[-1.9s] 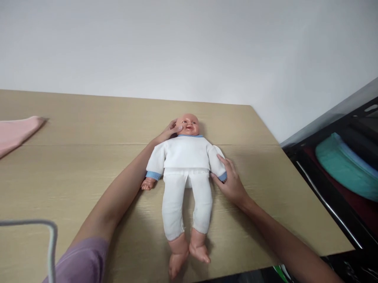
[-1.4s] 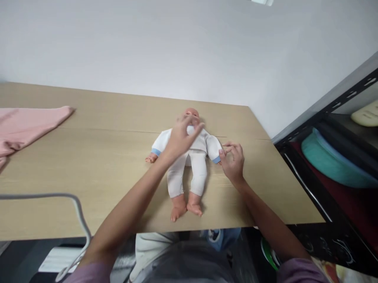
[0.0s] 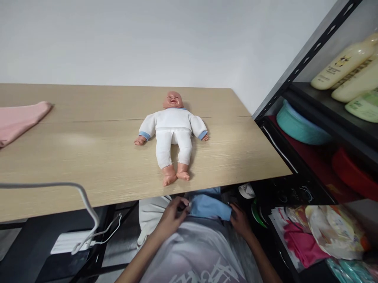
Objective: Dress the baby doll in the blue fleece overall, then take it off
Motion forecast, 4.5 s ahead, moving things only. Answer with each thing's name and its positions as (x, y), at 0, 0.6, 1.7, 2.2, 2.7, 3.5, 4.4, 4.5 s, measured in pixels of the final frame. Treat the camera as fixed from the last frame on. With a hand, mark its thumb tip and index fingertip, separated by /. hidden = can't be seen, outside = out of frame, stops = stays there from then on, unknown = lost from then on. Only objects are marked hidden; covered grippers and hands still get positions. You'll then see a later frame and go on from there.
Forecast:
blue fleece overall: (208, 205) (185, 172) (170, 120) (167, 112) (148, 119) (171, 127) (164, 118) (164, 117)
left hand: (189, 207)/(189, 205) (191, 139)/(191, 135) (186, 113)/(187, 108) (152, 72)/(149, 70) (156, 84)/(151, 77) (136, 123)/(133, 113) (136, 94)/(138, 112) (140, 98)/(140, 115)
right hand: (230, 211)/(226, 207) (183, 128)/(185, 122) (185, 31)/(186, 68) (190, 81)/(186, 86) (158, 112)/(160, 109) (171, 110)/(161, 106) (170, 129)/(155, 108) (169, 117)/(162, 108)

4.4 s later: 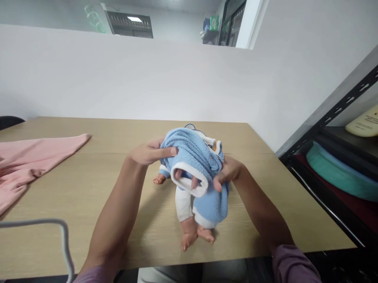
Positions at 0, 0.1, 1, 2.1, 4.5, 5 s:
blue fleece overall: (197, 169) (197, 168) (201, 243) (197, 212) hidden (204, 203)
left hand: (178, 152)/(172, 162) (181, 156)/(174, 165) (180, 231)/(178, 230) (179, 220)/(180, 211) unknown
right hand: (206, 188)/(186, 155) (207, 175)/(192, 155) (192, 238)/(183, 232) (197, 222)/(188, 196) unknown

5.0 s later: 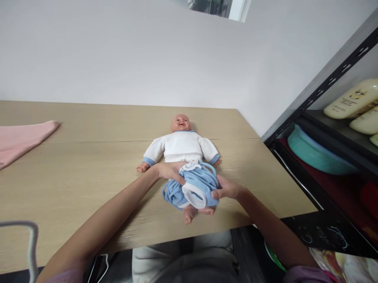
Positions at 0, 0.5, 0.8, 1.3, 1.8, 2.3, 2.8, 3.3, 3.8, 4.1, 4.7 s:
blue fleece overall: (191, 186) (193, 187) (195, 190) (201, 203) (201, 200) (193, 195) (189, 192) (185, 181) (185, 176) (186, 173) (187, 171)
left hand: (187, 188)/(201, 180) (192, 195)/(208, 175) (202, 190)/(208, 182) (195, 209)/(199, 195) (205, 203)/(206, 188) (197, 198)/(190, 194) (170, 195)/(171, 187) (175, 177)/(171, 177) (169, 163)/(170, 161) (170, 156)/(168, 157) (169, 155)/(169, 156)

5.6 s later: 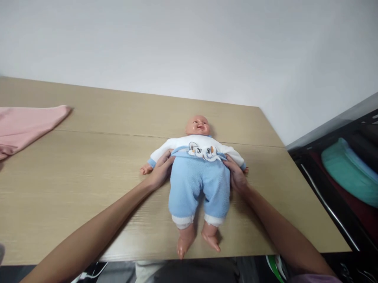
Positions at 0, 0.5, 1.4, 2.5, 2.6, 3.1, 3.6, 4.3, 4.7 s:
blue fleece overall: (200, 179) (198, 176) (196, 171) (199, 175) (200, 175) (198, 173) (196, 173) (194, 177) (194, 179)
left hand: (178, 156)/(178, 157) (185, 153)/(182, 152) (176, 149)/(178, 148) (180, 157)/(179, 156) (181, 156)/(181, 151) (178, 154)/(178, 155) (173, 155)/(172, 156) (174, 154)/(171, 154) (173, 158)/(172, 157)
right hand: (223, 161)/(219, 157) (214, 158)/(218, 158) unknown

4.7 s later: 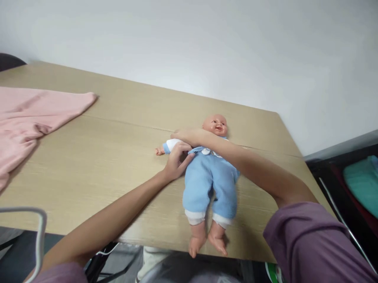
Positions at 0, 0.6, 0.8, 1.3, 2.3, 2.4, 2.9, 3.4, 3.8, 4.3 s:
left hand: (193, 155)/(192, 153) (181, 153)/(181, 150) (182, 145)/(180, 145) (187, 136)/(183, 138) unknown

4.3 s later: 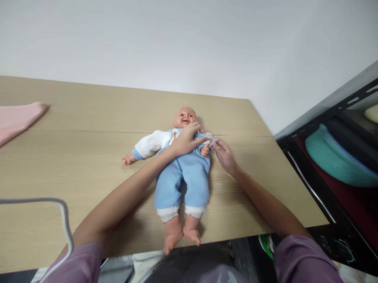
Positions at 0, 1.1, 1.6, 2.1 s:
left hand: (210, 137)/(204, 137) (193, 131)/(197, 127) (192, 134)/(197, 130) (207, 143)/(204, 141)

